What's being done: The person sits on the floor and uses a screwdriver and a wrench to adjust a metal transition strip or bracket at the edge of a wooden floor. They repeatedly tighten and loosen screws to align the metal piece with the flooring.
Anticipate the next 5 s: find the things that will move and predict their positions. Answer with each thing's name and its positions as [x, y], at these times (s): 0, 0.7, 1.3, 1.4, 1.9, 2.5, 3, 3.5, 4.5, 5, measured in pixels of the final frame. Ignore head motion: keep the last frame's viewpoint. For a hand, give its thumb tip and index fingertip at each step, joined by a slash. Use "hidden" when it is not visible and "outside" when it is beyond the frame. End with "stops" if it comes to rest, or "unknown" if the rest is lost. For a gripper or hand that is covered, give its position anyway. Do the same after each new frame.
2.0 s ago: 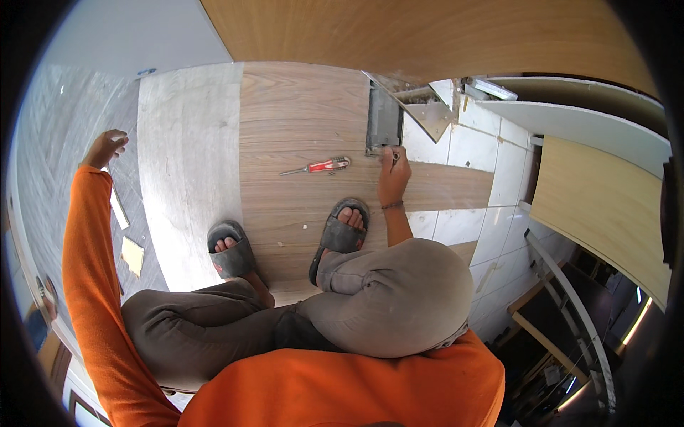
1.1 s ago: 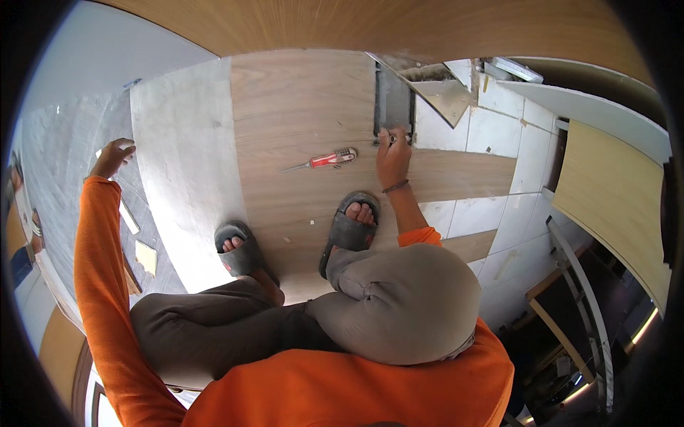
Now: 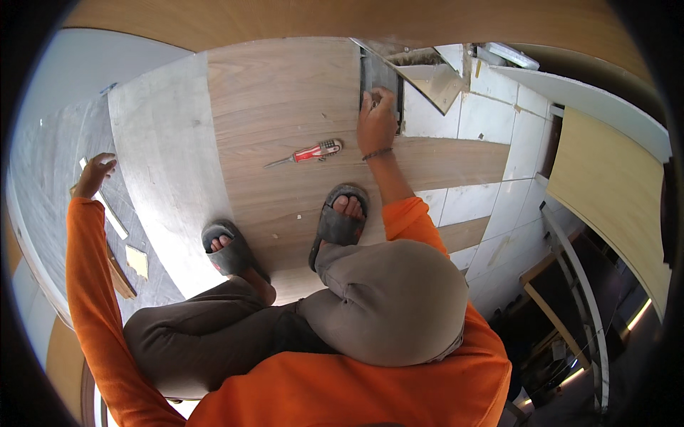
silver wrench: [375, 99] [400, 106] [421, 113] [418, 114] [412, 117] [412, 130] [416, 122] [421, 115] [404, 100] [407, 108]
left hand: [113, 161]/[113, 157] [116, 146]/[116, 139] [106, 154]/[106, 148] [104, 152]/[104, 147] [103, 149]/[103, 142] [105, 149]/[104, 143] [105, 154]/[105, 148] [104, 155]/[104, 149] [97, 160]/[97, 155] [96, 164]/[96, 158]
right hand: [366, 99]/[377, 94] [361, 80]/[368, 76] [443, 105]/[430, 113] [431, 106]/[425, 114] [413, 103]/[415, 109] [416, 123]/[413, 130] [420, 128]/[412, 138] [436, 105]/[431, 116] [399, 83]/[407, 96] [415, 76]/[406, 95]

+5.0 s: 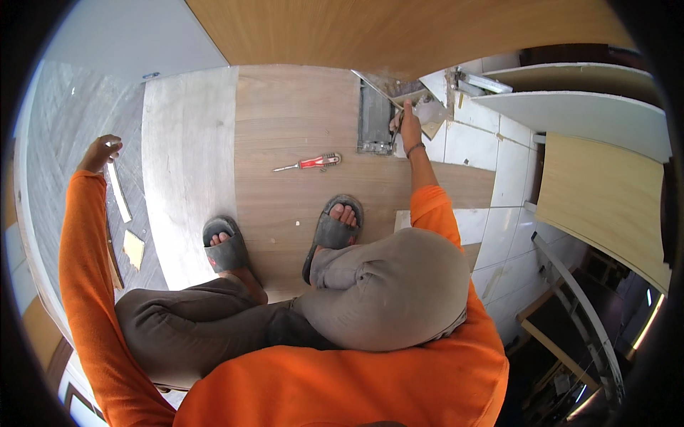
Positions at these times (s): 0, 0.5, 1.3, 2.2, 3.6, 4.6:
silver wrench: [394, 132] [395, 138] [396, 147] [371, 146] hidden hidden
left hand: [117, 146]/[118, 142] [112, 147]/[112, 143] [130, 130]/[130, 127] [122, 145]/[123, 141] [131, 149]/[131, 147] [125, 148]/[125, 145]
right hand: [400, 104]/[394, 122] [407, 109]/[405, 125] [404, 131]/[397, 140] [374, 131]/[374, 136] [375, 134]/[365, 154] [375, 134]/[364, 153]

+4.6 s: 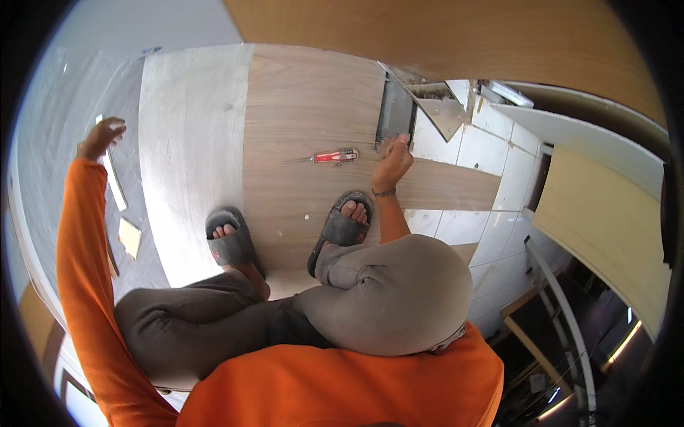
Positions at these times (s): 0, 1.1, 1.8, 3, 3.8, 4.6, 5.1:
red-handled screwdriver: [326, 157] [326, 157] [326, 157] [284, 213] [283, 221] stops
silver wrench: hidden [271, 198] [254, 194] [236, 191] stops
shiny metal cover plate: [434, 101] [434, 101] [434, 101] [434, 101] [423, 99] [407, 107] [400, 109]
left hand: [121, 128]/[121, 124] [276, 188]/[272, 183] [251, 186]/[264, 167] [214, 162]/[206, 154] [104, 129]/[102, 134] [112, 133]/[110, 134] [114, 136]/[112, 134]
right hand: [401, 135]/[386, 153] [346, 143]/[352, 122] [359, 151]/[379, 128] [301, 220]/[303, 207] [425, 130]/[448, 93] [386, 132]/[427, 120] [379, 134]/[419, 121]

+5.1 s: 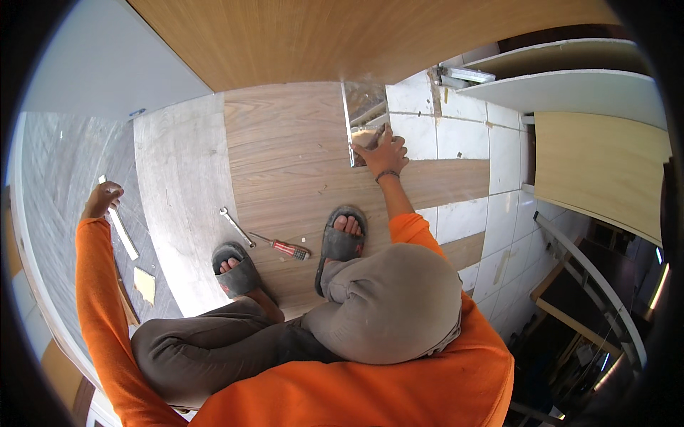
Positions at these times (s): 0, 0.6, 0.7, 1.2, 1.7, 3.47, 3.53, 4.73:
right hand: [355, 149]/[389, 127] [357, 149]/[392, 124] [357, 149]/[392, 125] [361, 150]/[392, 126] [362, 150]/[394, 125] [345, 166]/[390, 147] [346, 166]/[390, 147] [349, 165]/[389, 152]

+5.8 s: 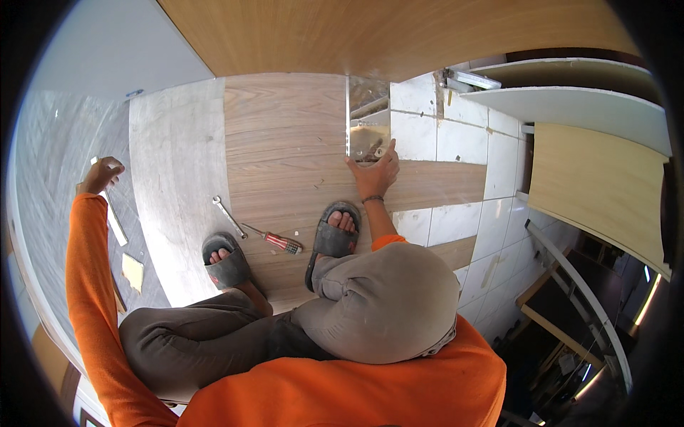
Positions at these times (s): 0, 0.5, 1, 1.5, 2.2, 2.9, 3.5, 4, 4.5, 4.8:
right hand: [348, 160]/[395, 143] [347, 160]/[394, 143] [347, 161]/[389, 143] [348, 163]/[388, 145] [346, 158]/[390, 145] [349, 170]/[366, 150] [330, 183]/[328, 178] [390, 158]/[394, 155] [384, 155]/[386, 152] [384, 157]/[384, 152]

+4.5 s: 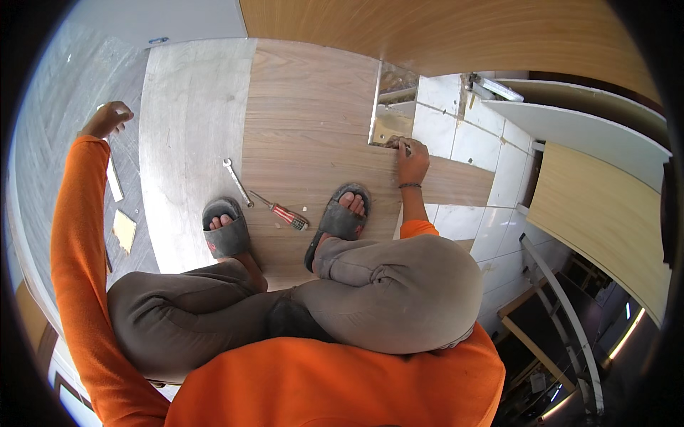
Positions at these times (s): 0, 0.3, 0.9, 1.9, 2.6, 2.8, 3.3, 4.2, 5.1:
right hand: [403, 144]/[405, 141] [402, 146]/[403, 142] [410, 149]/[412, 143] [387, 145]/[390, 140] [385, 137]/[387, 130] [382, 140]/[386, 132] stops

